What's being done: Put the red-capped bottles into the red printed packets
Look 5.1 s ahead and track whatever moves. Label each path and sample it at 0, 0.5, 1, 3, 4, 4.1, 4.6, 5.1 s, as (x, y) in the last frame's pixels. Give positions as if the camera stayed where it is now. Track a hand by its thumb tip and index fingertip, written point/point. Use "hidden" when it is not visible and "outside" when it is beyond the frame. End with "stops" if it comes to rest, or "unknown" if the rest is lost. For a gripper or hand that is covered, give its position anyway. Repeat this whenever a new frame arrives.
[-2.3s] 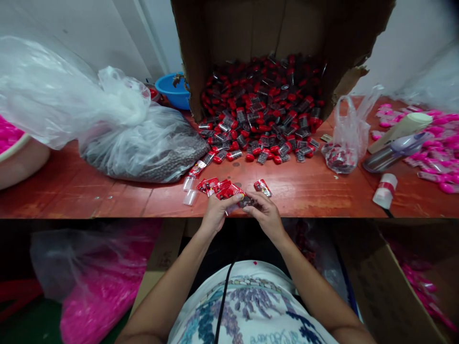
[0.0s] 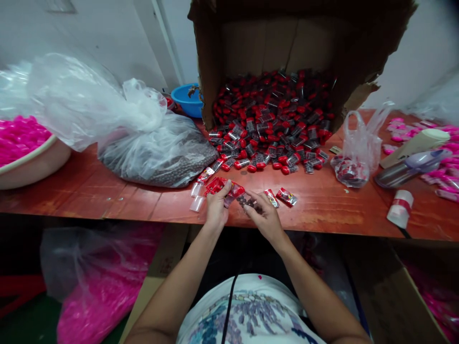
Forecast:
bunch of red printed packets: (224, 188) (229, 188) (237, 189) (222, 183) (232, 189) (233, 190) (237, 194) (236, 194)
red-capped bottle: (246, 199) (250, 201) (254, 201) (271, 198) stops
red-capped bottle: hidden hidden hidden (255, 166) (259, 193) (256, 198) (260, 198) (258, 201)
left hand: (233, 182)/(227, 184) (247, 199)/(238, 183) (251, 201)/(246, 194) (231, 179)/(226, 180) (241, 185)/(237, 184) (242, 185)/(237, 184) stops
right hand: (248, 206)/(245, 190) (251, 208)/(250, 192) (256, 209)/(255, 196) (263, 163)/(254, 158) (256, 198)/(260, 185) (253, 203)/(257, 190) (258, 203)/(260, 191) (256, 205)/(257, 193)

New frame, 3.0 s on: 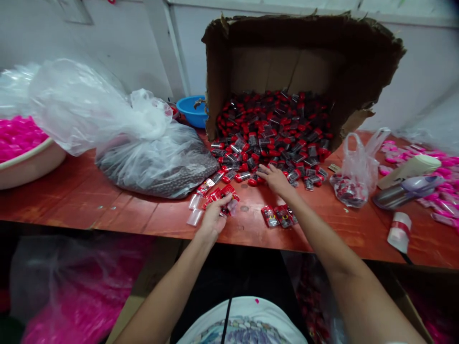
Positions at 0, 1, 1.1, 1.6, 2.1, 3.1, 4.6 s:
bunch of red printed packets: (225, 198) (235, 205) (236, 206) (239, 210) (239, 210) (242, 207) (241, 211)
red-capped bottle: (257, 181) (263, 210) (260, 216) (263, 216) (261, 219) (264, 222) (261, 225)
left hand: (234, 195)/(229, 195) (244, 201)/(239, 199) (245, 201)/(240, 200) (248, 203)/(244, 202) (245, 202)/(242, 203) (256, 216)/(248, 211) (258, 221)/(252, 218)
right hand: (265, 178)/(256, 172) (259, 216)/(263, 202) (257, 221)/(260, 207) (261, 221)/(263, 208) (259, 224)/(260, 211) (259, 226)/(260, 213) (260, 225)/(259, 218)

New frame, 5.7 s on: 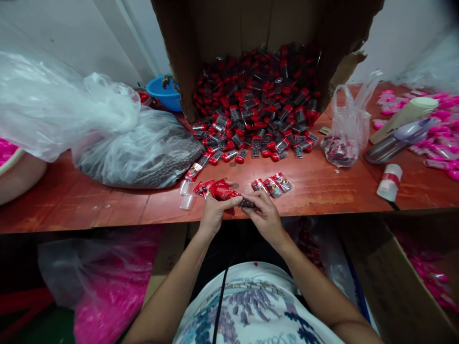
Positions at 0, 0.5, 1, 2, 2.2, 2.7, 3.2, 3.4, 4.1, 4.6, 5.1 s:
bunch of red printed packets: (224, 192) (229, 194) (229, 192) (207, 187) (208, 189) (213, 189) (218, 192) (219, 193) (216, 187) (213, 189) (213, 191)
red-capped bottle: hidden hidden hidden (234, 173) (231, 170) (238, 181) (248, 191) (244, 193) (246, 195) (243, 201) (243, 201)
left hand: (242, 199)/(233, 185) (243, 197)/(238, 197) (231, 181)/(234, 185) (219, 184)/(215, 185) (218, 184)/(216, 185) (229, 185)/(226, 185) (225, 185)/(225, 185) (227, 186)/(226, 186) (233, 189)/(227, 184) (230, 190)/(224, 186) (230, 192)/(224, 189)
right hand: (245, 208)/(241, 195) (243, 208)/(245, 195) (248, 198)/(247, 188) (233, 170)/(232, 169) (231, 170)/(230, 170) (230, 189)/(235, 177) (245, 195)/(247, 180) (243, 199)/(244, 180) (245, 201)/(245, 187) (243, 207)/(240, 196) (244, 203)/(242, 193)

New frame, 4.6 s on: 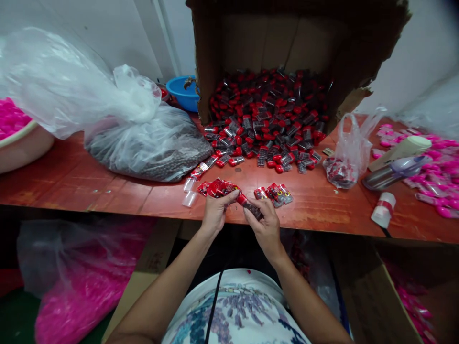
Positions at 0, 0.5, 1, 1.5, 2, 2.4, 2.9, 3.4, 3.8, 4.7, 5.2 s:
bunch of red printed packets: (222, 189) (222, 191) (222, 191) (221, 192) (222, 193) (222, 195) (229, 193) (232, 193) (234, 195) (235, 196) (218, 189)
red-capped bottle: (249, 205) (248, 205) (247, 205) (248, 208) (248, 205) (248, 206) (250, 208) (252, 205) (252, 206) (262, 195) hidden
left hand: (239, 192)/(232, 188) (238, 194)/(232, 191) (237, 194)/(231, 191) (239, 195)/(232, 192) (240, 198)/(234, 193) (239, 202)/(233, 191) (246, 205)/(239, 194) (246, 202)/(242, 194) (250, 203)/(245, 197) (244, 197)/(241, 193) (230, 190)/(225, 186)
right hand: (248, 211)/(247, 200) (249, 207)/(247, 197) (247, 209)/(246, 198) (248, 211)/(247, 200) (251, 208)/(249, 198) (246, 212)/(245, 201) (247, 211)/(247, 202) (251, 208)/(251, 200) (253, 209)/(253, 198) (261, 201)/(263, 190) (236, 192)/(230, 188)

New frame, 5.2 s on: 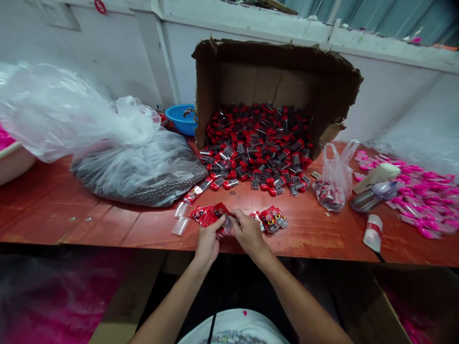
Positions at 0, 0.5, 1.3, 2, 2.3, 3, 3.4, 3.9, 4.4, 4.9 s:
bunch of red printed packets: (214, 216) (199, 215) (208, 217) (217, 218) (222, 216) (229, 218) (229, 218) (228, 224) (222, 226) (206, 215)
red-capped bottle: (230, 183) (230, 183) (227, 220) (237, 229) (242, 227) (248, 229) (248, 230) (246, 232) (252, 221) (248, 223)
left hand: (227, 217)/(221, 212) (211, 212)/(206, 209) (217, 213)/(214, 211) (231, 222)/(227, 216) (236, 224)/(231, 218) (246, 231)/(239, 214) (245, 226)/(241, 222) (242, 232)/(238, 222) (232, 230)/(225, 220) (218, 212)/(213, 209)
right hand: (233, 218)/(226, 215) (228, 197)/(220, 191) (230, 224)/(226, 215) (239, 233)/(232, 219) (243, 234)/(240, 216) (249, 235)/(247, 225) (248, 235)/(246, 223) (245, 237)/(244, 223) (248, 230)/(248, 218) (242, 192)/(236, 188)

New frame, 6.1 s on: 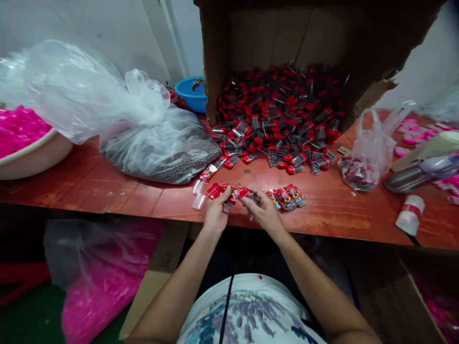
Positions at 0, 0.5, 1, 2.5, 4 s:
bunch of red printed packets: (222, 193) (230, 191) (234, 191) (238, 194) (229, 194)
red-capped bottle: (248, 196) (255, 201) (256, 202) (255, 199) hidden
left hand: (231, 188)/(227, 187) (245, 198)/(237, 188) (250, 199)/(243, 190) (250, 196)/(244, 191) (235, 189)/(233, 187)
right hand: (244, 199)/(244, 190) (249, 207)/(251, 199) (256, 209)/(256, 192) (253, 201)/(249, 189) (255, 204)/(247, 197)

